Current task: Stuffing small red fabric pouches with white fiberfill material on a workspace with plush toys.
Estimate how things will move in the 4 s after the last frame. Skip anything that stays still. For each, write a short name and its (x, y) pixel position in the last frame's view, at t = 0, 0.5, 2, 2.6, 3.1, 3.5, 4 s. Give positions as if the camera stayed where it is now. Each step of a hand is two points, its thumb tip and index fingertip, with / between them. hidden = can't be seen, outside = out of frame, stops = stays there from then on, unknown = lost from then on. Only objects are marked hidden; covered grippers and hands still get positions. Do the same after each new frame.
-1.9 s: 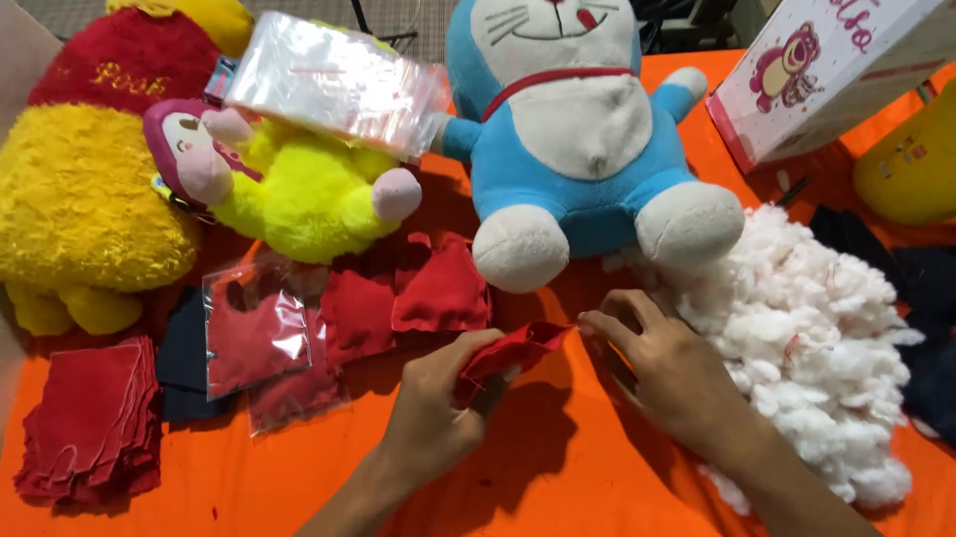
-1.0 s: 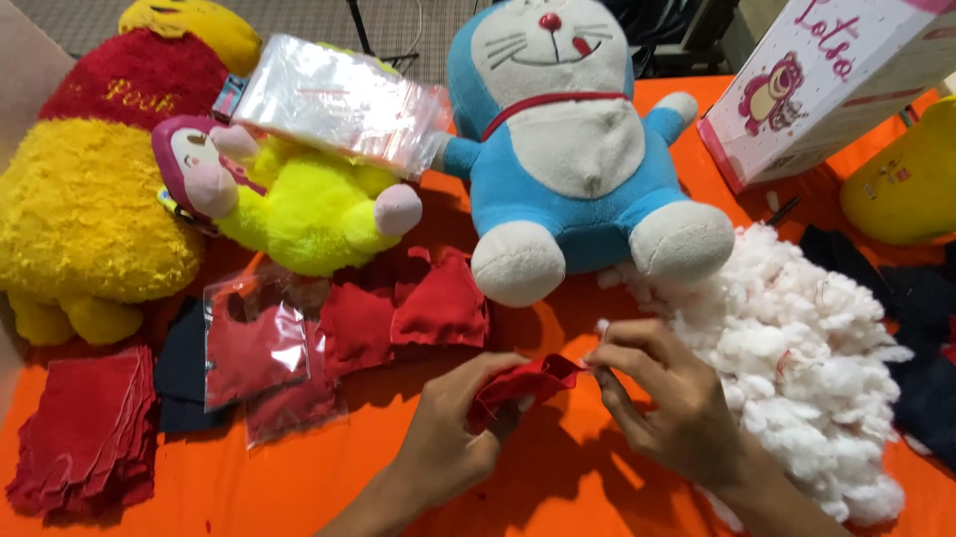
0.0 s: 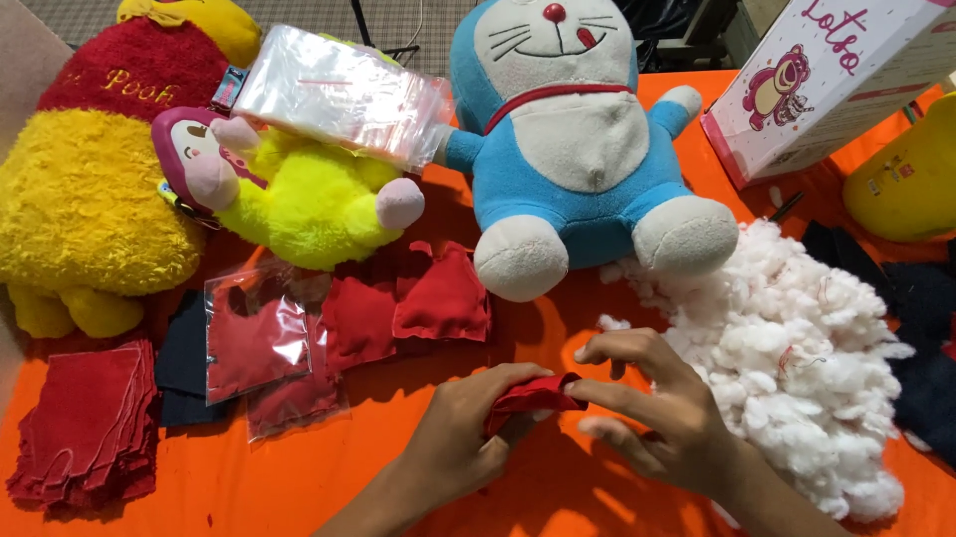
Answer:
red fabric pouch: (533, 398) (537, 401) (526, 378) (526, 377) (526, 379) (521, 377) (537, 402)
small white fiberfill tuft: (612, 324) (612, 324) (597, 330) (603, 329) (593, 335) (587, 339) (581, 378)
right hand: (589, 423)/(571, 386) (575, 407)/(576, 392) (624, 349)/(598, 327) (610, 346)/(613, 328) (604, 354)/(600, 324) (593, 352)/(590, 331) (591, 388)/(578, 374)

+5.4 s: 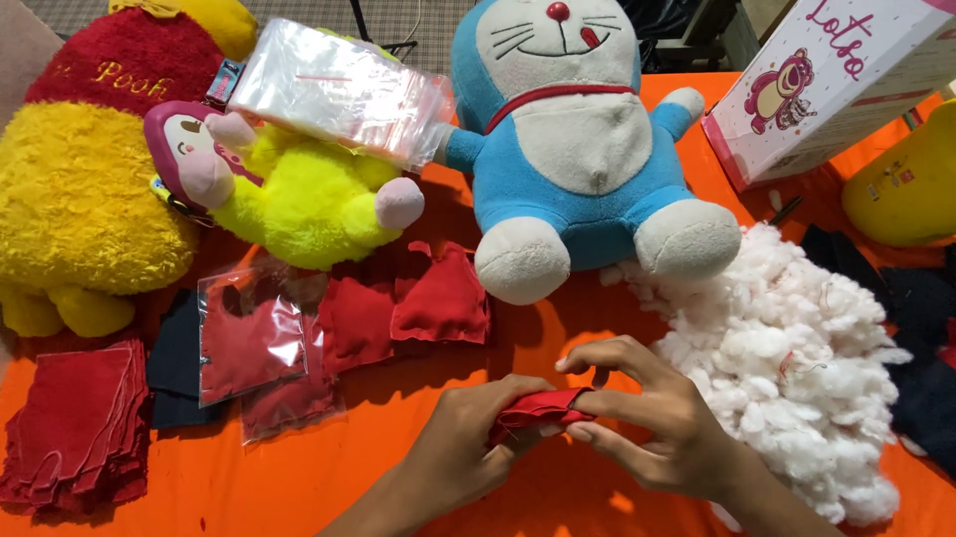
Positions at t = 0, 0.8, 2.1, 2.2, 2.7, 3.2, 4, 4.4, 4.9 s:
red fabric pouch: (539, 412) (549, 419) (540, 393) (536, 383) (525, 376) (530, 383) (521, 375) stops
left hand: (557, 427)/(560, 392) (562, 435)/(567, 406) (539, 407)/(551, 387) (527, 401)/(536, 381) (529, 392)/(527, 367) (531, 397)/(532, 383) (524, 390)/(524, 371) stops
right hand: (573, 428)/(565, 410) (568, 453)/(562, 432) (618, 404)/(578, 387) (625, 377)/(592, 361) (671, 357)/(608, 312) (658, 356)/(614, 329) (648, 381)/(599, 351) (605, 369)/(595, 352) (643, 383)/(587, 352)

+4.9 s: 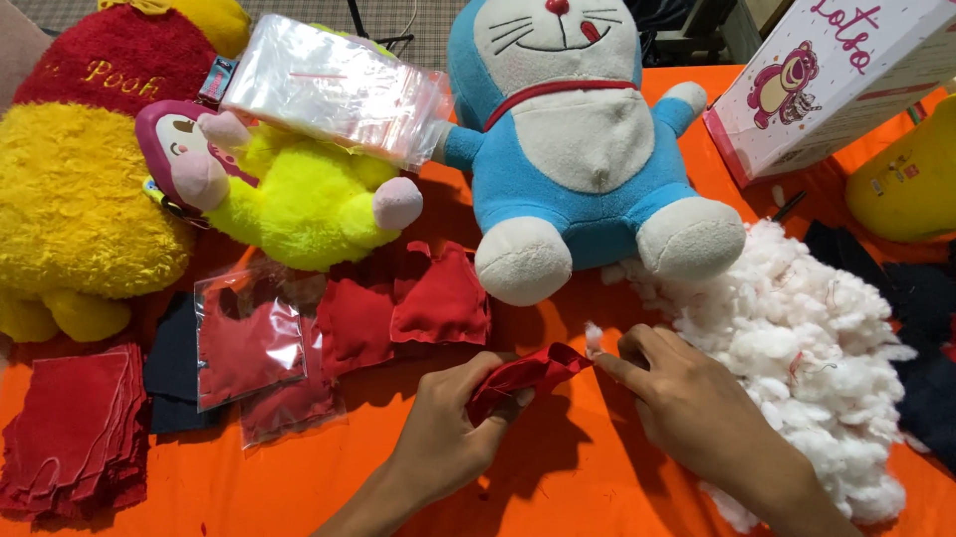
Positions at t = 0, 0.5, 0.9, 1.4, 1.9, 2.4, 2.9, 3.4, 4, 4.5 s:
red fabric pouch: (526, 376) (530, 380) (539, 402) (545, 411) (551, 418) (562, 431) (546, 422) (563, 392) (560, 384) (526, 369)
small white fiberfill tuft: (593, 337) (589, 343) (587, 383) hidden hidden hidden (586, 442) stops
left hand: (528, 394)/(530, 372) (531, 400)/(532, 383) (550, 417)/(552, 380) (545, 420)/(559, 388) (543, 429)/(560, 416) (557, 449)/(575, 417) (552, 435)/(562, 411) (554, 420)/(552, 399) (548, 409)/(550, 393) (508, 393)/(509, 354)
right hand: (645, 381)/(589, 351) (622, 363)/(612, 343) (589, 401)/(586, 375) (576, 435)/(562, 418) (582, 441)/(545, 412) (583, 475)/(542, 448) (599, 423)/(586, 409) (584, 417)/(579, 386) (579, 421)/(565, 388) (598, 430)/(571, 397)

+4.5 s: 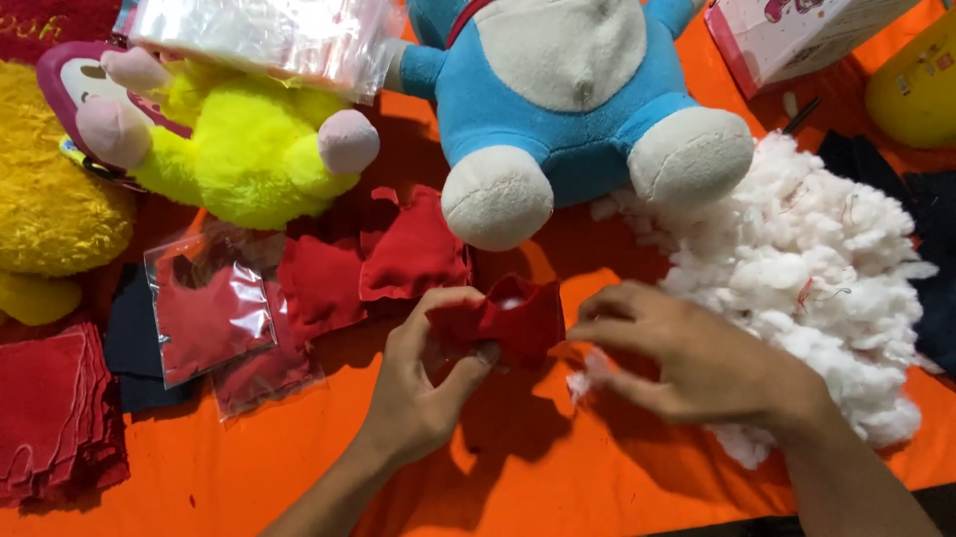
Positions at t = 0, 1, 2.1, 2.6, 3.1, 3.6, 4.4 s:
red fabric pouch: (508, 321) (504, 343) (526, 363) (528, 372) (540, 383) (535, 374) (540, 390)
small white fiberfill tuft: (578, 385) (575, 292) hidden (584, 287) stops
left hand: (488, 347)/(488, 305) (516, 346)/(500, 321) (549, 384)/(521, 365) (540, 383)/(540, 346) (541, 392)/(554, 373) (545, 390)/(556, 359) (537, 404)/(561, 376)
right hand: (590, 377)/(561, 345) (608, 303)/(582, 271) (561, 395)/(546, 366) (564, 389)/(552, 382) (556, 415)/(529, 404) (568, 382)/(561, 367) (552, 411)/(534, 401)

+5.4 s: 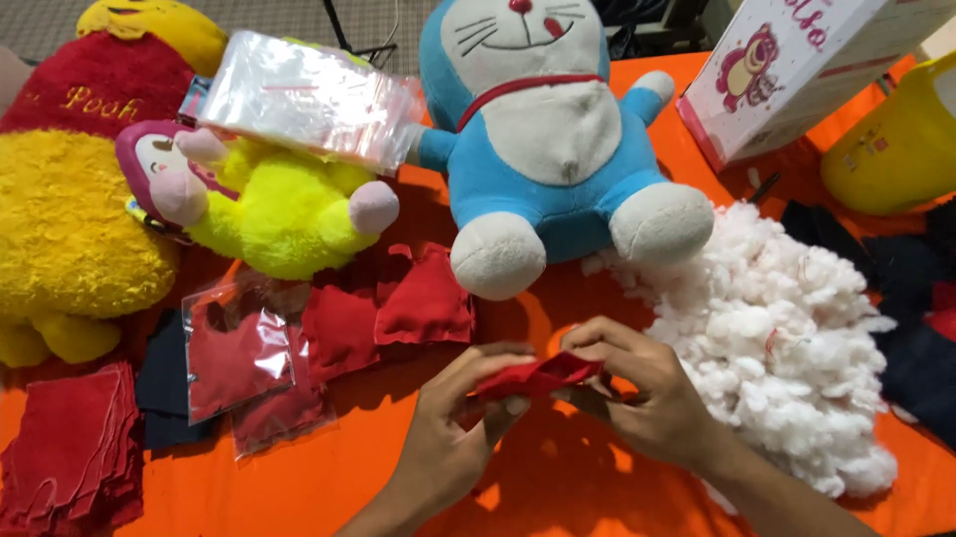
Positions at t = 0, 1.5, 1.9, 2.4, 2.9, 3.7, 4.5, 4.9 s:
red fabric pouch: (535, 377) (529, 401) (532, 422) (534, 420) (533, 402) (522, 406) (525, 408) (529, 411)
left hand: (527, 390)/(538, 363) (525, 410)/(533, 384) (513, 408)/(530, 391) (523, 420)/(530, 392) (529, 417)/(533, 376) (530, 417)/(539, 388) (521, 415)/(536, 387) (529, 416)/(541, 388)
right hand: (557, 392)/(558, 368) (568, 422)/(558, 413) (580, 435)/(574, 430) (557, 436)/(570, 425) (564, 422)/(559, 397) (550, 438)/(547, 434) (543, 447)/(534, 432) (549, 443)/(545, 426)

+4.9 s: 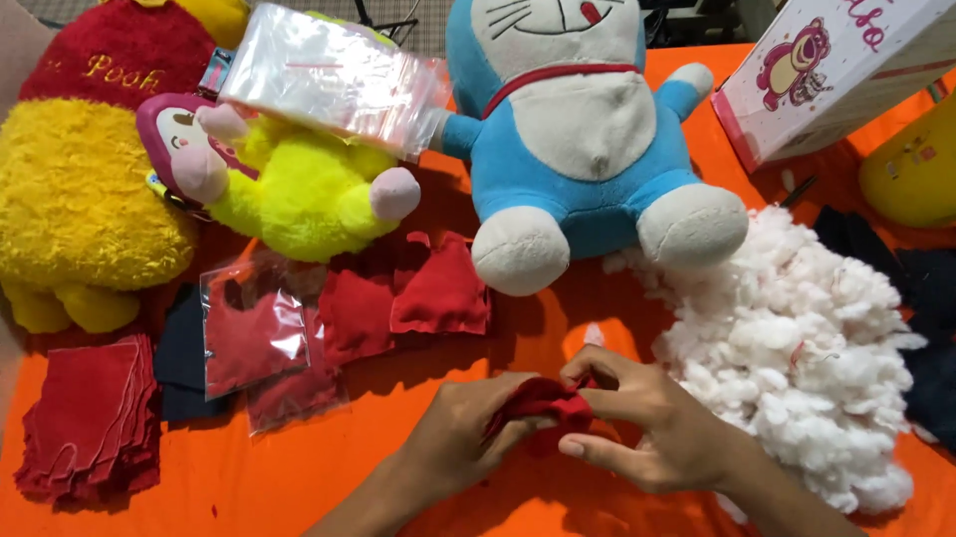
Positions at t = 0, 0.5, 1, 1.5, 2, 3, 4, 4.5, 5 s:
red fabric pouch: (542, 409) (546, 406) (538, 388) (544, 373) (526, 362) (516, 376) (530, 402) (538, 414) (543, 422)
left hand: (542, 414)/(555, 386) (549, 418)/(552, 386) (547, 404)/(540, 379) (536, 392)/(544, 368) (521, 379)/(528, 364) (518, 386)/(515, 348) (542, 414)/(545, 376) (549, 427)/(552, 388) (561, 446)/(557, 391)
right hand: (562, 443)/(558, 425) (569, 435)/(561, 428) (576, 405)/(565, 357) (559, 414)/(559, 321) (603, 386)/(568, 340) (629, 376)/(613, 348) (552, 431)/(556, 410) (564, 427)/(554, 417) (566, 452)/(568, 423)

